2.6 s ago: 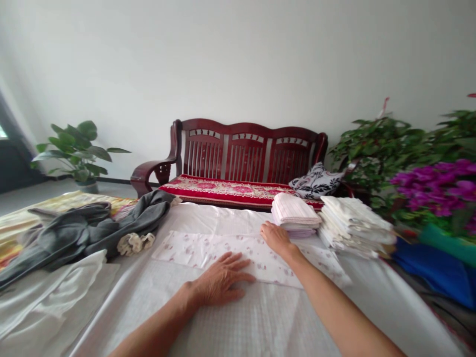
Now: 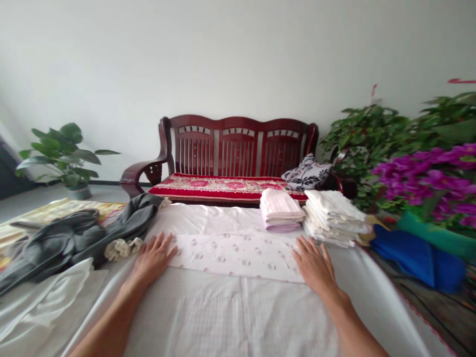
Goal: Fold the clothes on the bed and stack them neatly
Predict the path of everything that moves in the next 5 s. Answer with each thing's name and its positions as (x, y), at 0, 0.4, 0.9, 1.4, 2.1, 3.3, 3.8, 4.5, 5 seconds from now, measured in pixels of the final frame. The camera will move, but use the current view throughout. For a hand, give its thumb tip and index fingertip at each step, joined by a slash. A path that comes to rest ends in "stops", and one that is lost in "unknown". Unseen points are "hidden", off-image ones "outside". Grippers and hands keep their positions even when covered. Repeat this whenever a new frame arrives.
white garment with small purple print: (237, 255) (237, 255) (234, 253) (233, 252) (234, 255) (234, 255) (233, 258) (242, 256) (254, 257)
left hand: (172, 248)/(170, 235) (226, 250)/(233, 244) (261, 268)/(260, 247) (263, 270)/(262, 247) (252, 263)/(245, 241) (165, 243)/(168, 234) (161, 243)/(156, 243) (202, 233)/(197, 220) (219, 265)/(219, 255)
right hand: (296, 251)/(295, 240) (259, 229)/(254, 229) (252, 227)/(251, 230) (252, 224)/(250, 227) (247, 238)/(242, 230) (297, 255)/(293, 242) (309, 253)/(299, 243) (293, 257)/(281, 250) (256, 265)/(246, 263)

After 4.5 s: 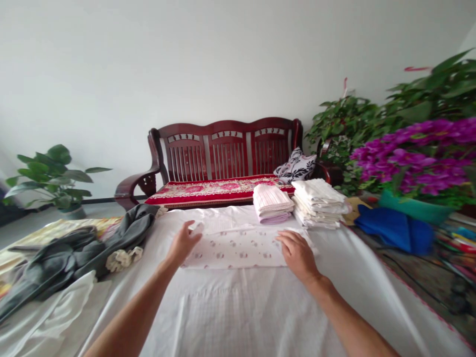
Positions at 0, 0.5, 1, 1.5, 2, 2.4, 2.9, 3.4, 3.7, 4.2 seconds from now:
white garment with small purple print: (237, 248) (246, 246) (246, 246) (247, 247) (248, 247) (246, 247) (253, 243) (267, 245) stops
left hand: (199, 234)/(194, 223) (218, 261)/(218, 253) (219, 267)/(226, 251) (219, 265)/(221, 249) (210, 266)/(223, 253) (205, 269)/(224, 256) (210, 263)/(218, 250) (220, 266)/(225, 255) (222, 270)/(231, 260) (219, 269)/(229, 263)
right hand: (285, 243)/(274, 239) (252, 256)/(243, 256) (235, 253)/(227, 250) (233, 249)/(227, 248) (224, 242)/(227, 242) (221, 237)/(221, 237) (258, 222)/(257, 216) (292, 223)/(290, 215) (300, 229)/(296, 222) (303, 236)/(298, 229)

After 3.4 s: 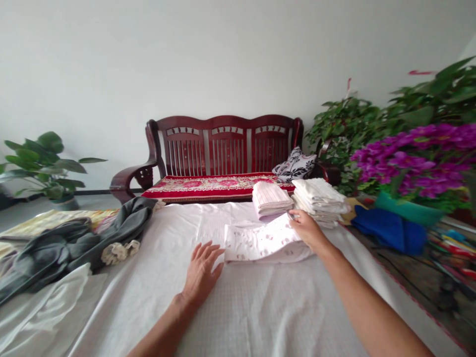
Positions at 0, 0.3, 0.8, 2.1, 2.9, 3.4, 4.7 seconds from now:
white garment with small purple print: (266, 242) (265, 243) (266, 243) (230, 234) (224, 239) stops
left hand: (218, 261)/(224, 251) (220, 265)/(229, 256) (217, 264)/(227, 259) (198, 229)/(197, 229) (232, 261)/(232, 252) (233, 256)/(232, 255) (235, 256)/(232, 250)
right hand: (291, 221)/(289, 213) (299, 227)/(294, 220) (301, 234)/(296, 227) unknown

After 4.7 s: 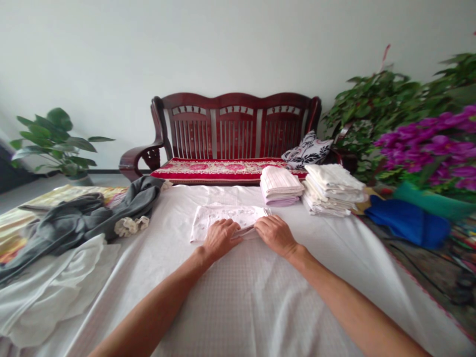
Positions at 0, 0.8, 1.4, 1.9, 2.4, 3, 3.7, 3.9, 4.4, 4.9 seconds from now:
left hand: (241, 237)/(239, 232) (230, 231)/(236, 233) (223, 237)/(230, 239) (232, 234)/(235, 229) (234, 238)/(240, 228) (235, 229)/(235, 234) (234, 230)/(238, 230) (234, 227)/(236, 229) (232, 229)/(240, 230) (237, 239)/(238, 241)
right hand: (257, 226)/(257, 230) (261, 227)/(260, 232) (267, 230)/(263, 234) (263, 230)/(263, 233) (262, 228)/(265, 234) (257, 229)/(257, 232) (257, 230)/(257, 232) (254, 227)/(257, 231) (252, 234)/(251, 235) (254, 235)/(253, 237)

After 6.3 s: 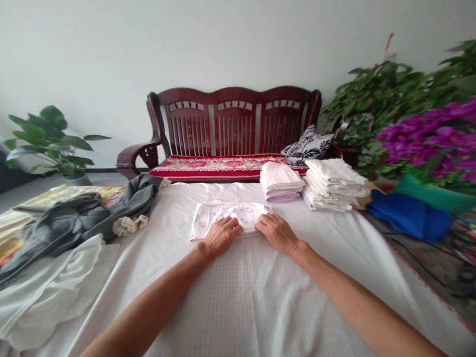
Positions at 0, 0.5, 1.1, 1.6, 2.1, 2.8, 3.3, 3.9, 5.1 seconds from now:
white garment with small purple print: (232, 218) (232, 218) (232, 219) (232, 219) (232, 219) (232, 219) (233, 221) (245, 212) (252, 212)
left hand: (238, 233)/(241, 232) (229, 238)/(241, 237) (238, 230)/(239, 216) (207, 224)/(204, 211) (201, 222)/(196, 211) (197, 218)/(192, 223) unknown
right hand: (259, 225)/(258, 230) (265, 230)/(260, 233) (239, 221)/(239, 209) (252, 218)/(251, 207) (269, 217)/(265, 205) (238, 227)/(233, 212) (233, 231)/(231, 219) (257, 199)/(246, 205) (267, 208)/(262, 198)

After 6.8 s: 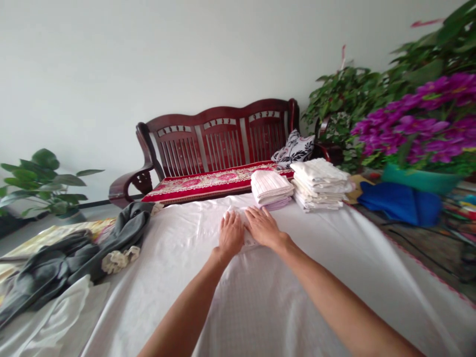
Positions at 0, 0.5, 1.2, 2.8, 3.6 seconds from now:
white garment with small purple print: (245, 227) (245, 227) (245, 227) (257, 175) (270, 175)
left hand: (240, 224)/(239, 213) (238, 229)/(238, 216) (217, 246)/(219, 241) (249, 184)/(237, 175) (263, 185)/(257, 175)
right hand: (246, 222)/(242, 211) (250, 223)/(247, 213) (265, 222)/(268, 229) (273, 173)/(274, 166) (286, 173)/(284, 169)

